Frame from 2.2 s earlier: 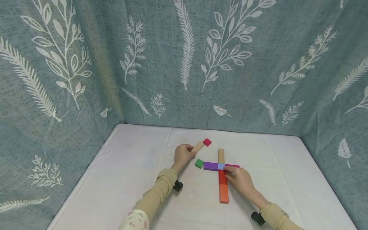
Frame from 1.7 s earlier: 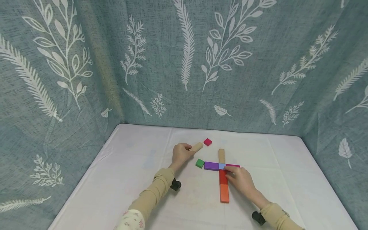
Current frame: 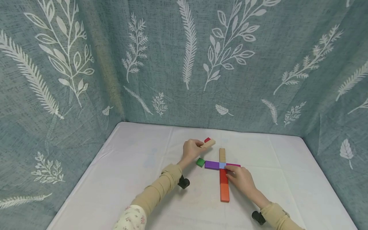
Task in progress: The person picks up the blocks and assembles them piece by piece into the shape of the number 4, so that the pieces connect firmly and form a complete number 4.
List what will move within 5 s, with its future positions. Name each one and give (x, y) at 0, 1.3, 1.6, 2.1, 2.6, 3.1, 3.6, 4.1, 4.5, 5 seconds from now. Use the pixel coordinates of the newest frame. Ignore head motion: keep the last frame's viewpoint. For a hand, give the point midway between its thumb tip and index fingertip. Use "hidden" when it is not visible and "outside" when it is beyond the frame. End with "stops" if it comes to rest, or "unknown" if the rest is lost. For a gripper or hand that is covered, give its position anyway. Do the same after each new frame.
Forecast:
plain wooden rectangular block: (208, 145) (206, 151) stops
left hand: (198, 145) (197, 151) (196, 151) (196, 153) (196, 153) (196, 154) (196, 154) (195, 155) (195, 154) (193, 145)

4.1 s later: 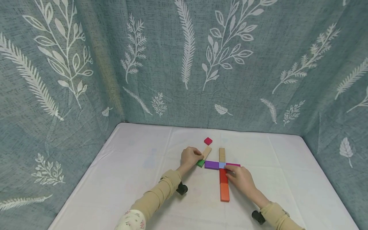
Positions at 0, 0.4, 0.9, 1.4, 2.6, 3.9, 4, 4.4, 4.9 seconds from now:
small red square block: (208, 141) (208, 141) (208, 141) (208, 141) (208, 141) (202, 131) (203, 129) (208, 127) (213, 132)
left hand: (195, 155) (194, 154) (193, 144) (190, 136) (200, 138) (194, 130) (195, 128) (200, 126) (204, 131)

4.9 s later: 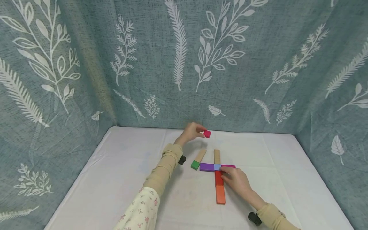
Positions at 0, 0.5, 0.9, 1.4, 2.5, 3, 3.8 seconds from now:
small red square block: (207, 134) (208, 138) (207, 141) (206, 144) (205, 146) stops
left hand: (198, 133) (199, 136) (198, 139) (198, 142) stops

